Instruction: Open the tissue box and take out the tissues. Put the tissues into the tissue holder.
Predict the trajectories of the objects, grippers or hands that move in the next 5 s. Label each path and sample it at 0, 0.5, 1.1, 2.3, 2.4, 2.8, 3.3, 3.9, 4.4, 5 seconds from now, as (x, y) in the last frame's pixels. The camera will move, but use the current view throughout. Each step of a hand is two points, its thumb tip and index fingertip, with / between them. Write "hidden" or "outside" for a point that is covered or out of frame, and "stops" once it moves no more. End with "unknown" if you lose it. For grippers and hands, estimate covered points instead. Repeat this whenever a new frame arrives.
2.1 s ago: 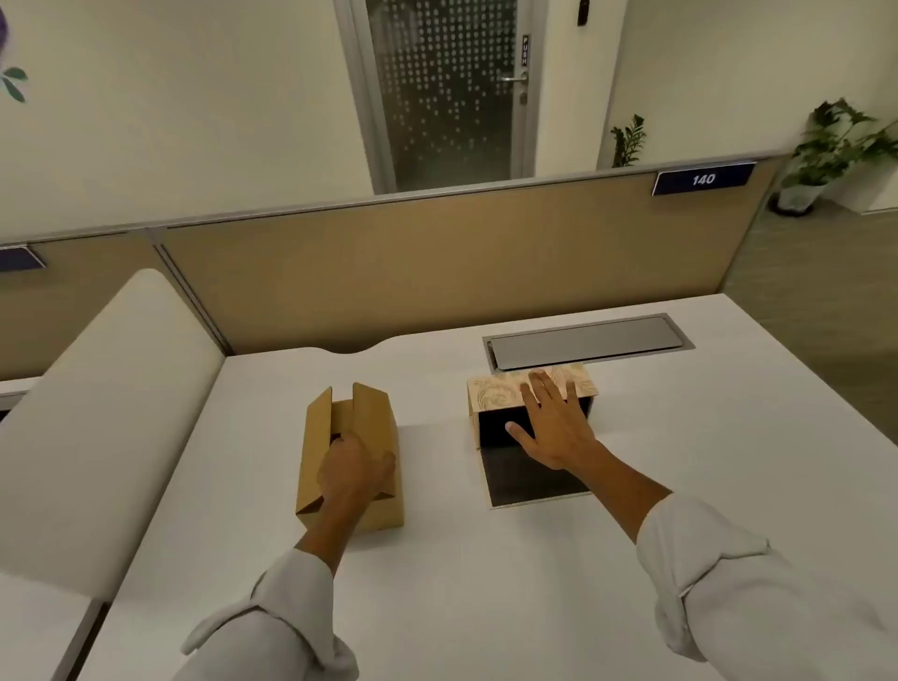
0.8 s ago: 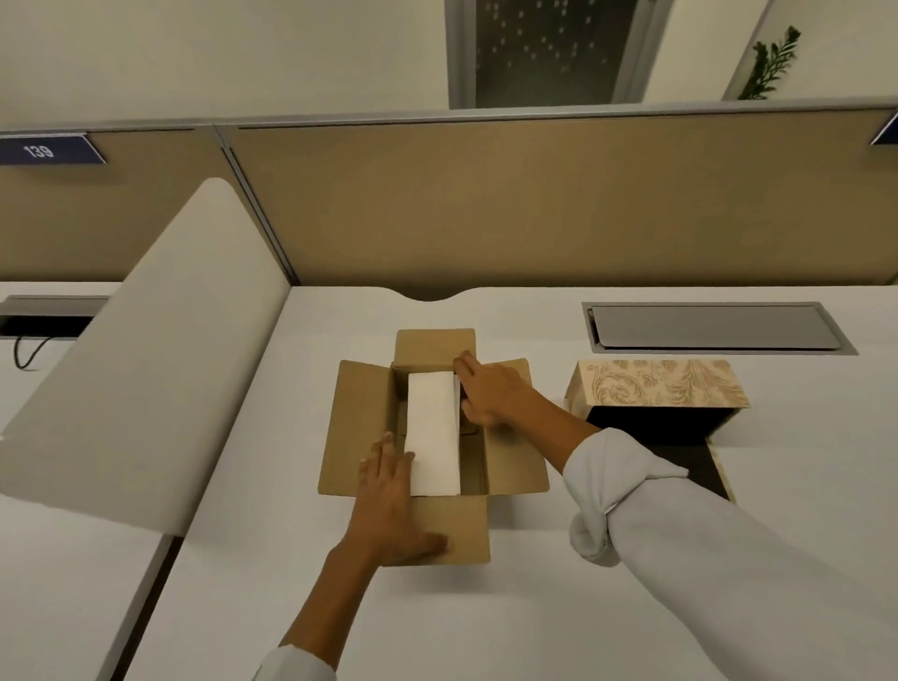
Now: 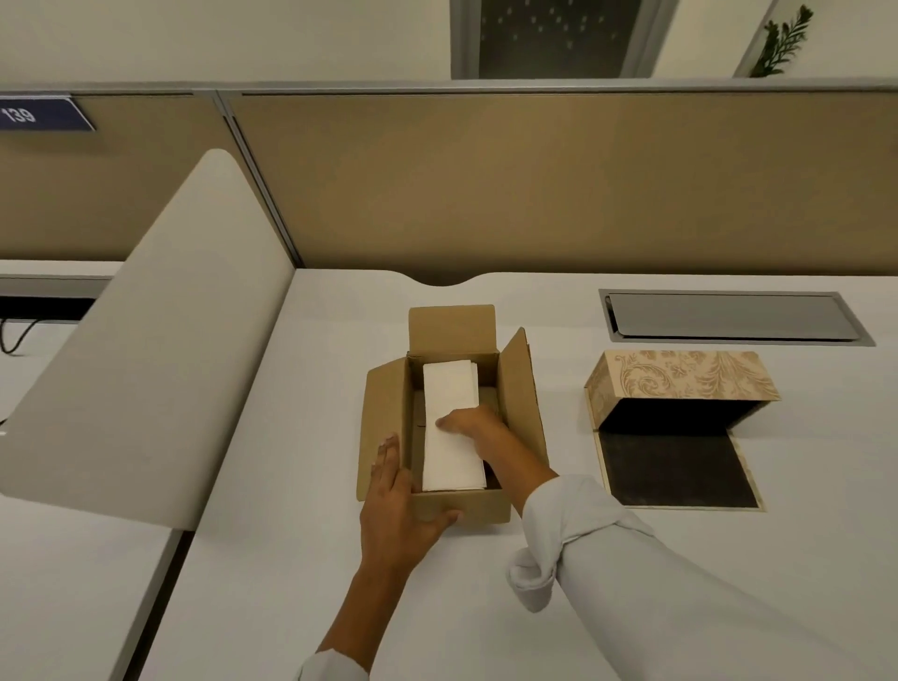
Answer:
stack of white tissues: (452, 424) (446, 417) (526, 437) (678, 552) (674, 554) (681, 547) (665, 543) (676, 544) (690, 534) (691, 525)
left hand: (463, 513)/(419, 488) (468, 512)/(404, 451) (419, 380)/(457, 386) (650, 582)/(622, 520) (646, 592)/(616, 513) (724, 629)/(684, 498) (711, 613)/(695, 506) (627, 570)/(608, 508) (628, 512)/(596, 482) (618, 476)/(618, 490)
right hand: (433, 420)/(463, 420) (422, 411)/(446, 405) (501, 420)/(487, 411) (727, 582)/(700, 515) (718, 585)/(694, 511) (700, 583)/(699, 497) (692, 578)/(695, 499) (715, 572)/(710, 498) (734, 524)/(718, 513) (739, 510)/(726, 505)

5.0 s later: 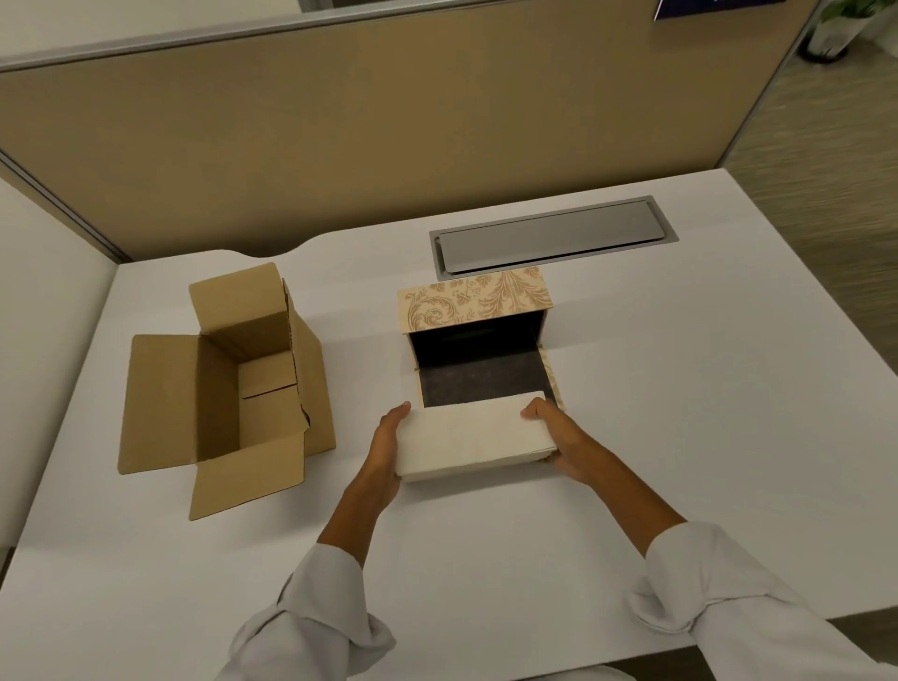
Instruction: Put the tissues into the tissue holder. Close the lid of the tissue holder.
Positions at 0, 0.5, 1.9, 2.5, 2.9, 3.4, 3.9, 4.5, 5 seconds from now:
stack of white tissues: (473, 437) (489, 366) (490, 371) (486, 368) (490, 384) (490, 392) (521, 386) hidden hidden
beige floral-patterned tissue holder: (477, 330) (477, 330) (477, 330) (472, 321) (482, 345) (482, 351) (482, 357) (486, 382) (489, 378)
left hand: (408, 406)/(413, 420) (433, 351)/(437, 347) (465, 364)/(450, 352) (514, 402)/(510, 372) (513, 409)/(509, 370) (521, 411)/(508, 372) (512, 394)/(479, 336) (510, 455)/(486, 397) (516, 466)/(490, 399)
right hand: (522, 414)/(521, 412) (531, 343)/(525, 345) (529, 346)/(541, 344) (439, 275)/(454, 267) (433, 305)/(464, 324) (445, 313)/(461, 335) (444, 321)/(460, 340) (459, 369)/(472, 382) (474, 390)/(492, 396)

